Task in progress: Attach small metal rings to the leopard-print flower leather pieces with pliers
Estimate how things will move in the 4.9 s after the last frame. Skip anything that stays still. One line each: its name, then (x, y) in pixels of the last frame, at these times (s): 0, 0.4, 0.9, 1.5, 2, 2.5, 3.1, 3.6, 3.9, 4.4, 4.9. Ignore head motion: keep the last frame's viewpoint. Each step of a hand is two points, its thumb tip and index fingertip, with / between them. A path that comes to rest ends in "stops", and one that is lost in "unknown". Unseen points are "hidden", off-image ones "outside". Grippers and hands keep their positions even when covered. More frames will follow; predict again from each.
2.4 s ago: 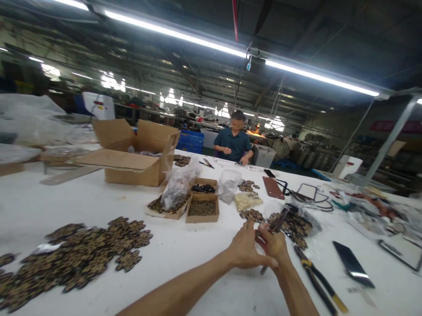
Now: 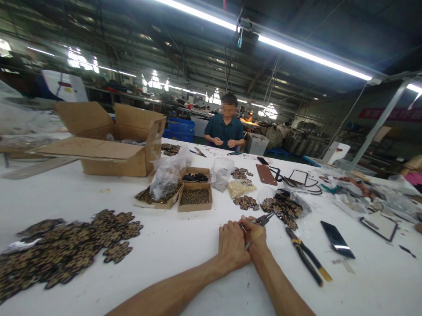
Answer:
grey long-nose pliers: (260, 221) (261, 220) (242, 203) (244, 207) (245, 208) (245, 209) (246, 208) (252, 211) (256, 214) stops
left hand: (243, 250)/(240, 229) (247, 248)/(246, 224) (232, 230)/(229, 209) (231, 233)/(230, 212) (230, 235)/(230, 213) (230, 234)/(230, 212) (230, 234)/(230, 213) (233, 234)/(236, 209) (236, 235)/(241, 209) stops
right hand: (243, 218)/(249, 220) (248, 215)/(248, 218) (271, 226)/(274, 226) (266, 234)/(267, 236) (264, 231)/(264, 232) (265, 232)/(267, 234) (266, 234)/(268, 233) (280, 210)/(280, 211) (282, 211)/(284, 210) stops

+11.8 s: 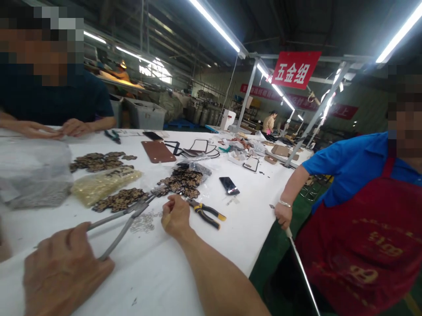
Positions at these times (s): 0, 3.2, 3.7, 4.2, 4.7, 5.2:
grey long-nose pliers: (136, 209) hidden hidden (137, 226) (129, 237) (132, 236)

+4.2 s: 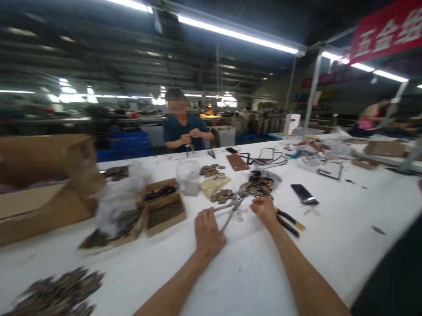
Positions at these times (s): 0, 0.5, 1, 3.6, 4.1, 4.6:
grey long-nose pliers: (234, 205) (232, 211) (233, 211) hidden hidden (230, 214)
left hand: (218, 228)/(215, 208) (214, 238)/(214, 213) (214, 238)/(215, 212) unknown

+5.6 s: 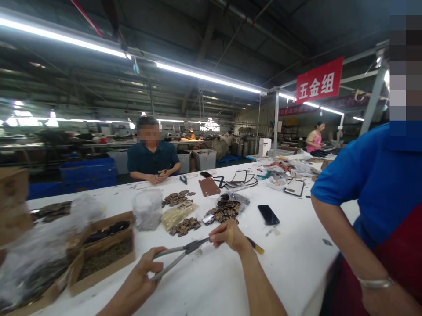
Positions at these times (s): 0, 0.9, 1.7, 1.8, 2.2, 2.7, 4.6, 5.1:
grey long-nose pliers: hidden (187, 270) (182, 293) (182, 294) (183, 297) (185, 292) outside outside
small metal ring: (209, 238) (200, 258) (195, 281) (195, 281) (194, 282) (195, 280) hidden (180, 280)
right hand: (210, 238)/(209, 236) (204, 257)/(202, 254) (196, 278)/(198, 278) (196, 280)/(198, 280) (196, 280)/(197, 278) (197, 280)/(197, 275) unknown

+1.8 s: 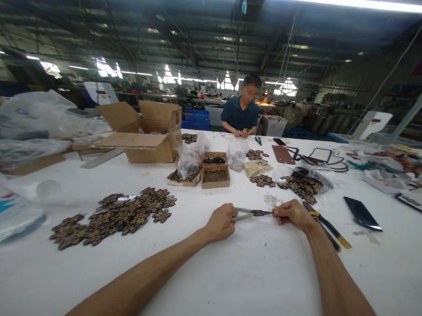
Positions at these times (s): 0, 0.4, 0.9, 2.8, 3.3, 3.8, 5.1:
grey long-nose pliers: (255, 213) (254, 215) (256, 213) (227, 218) stops
small metal ring: (272, 212) (272, 213) (273, 211) hidden (270, 206) (271, 186) (273, 200)
left hand: (229, 226)/(234, 225) (245, 227)/(240, 225) (237, 221)/(241, 222) unknown

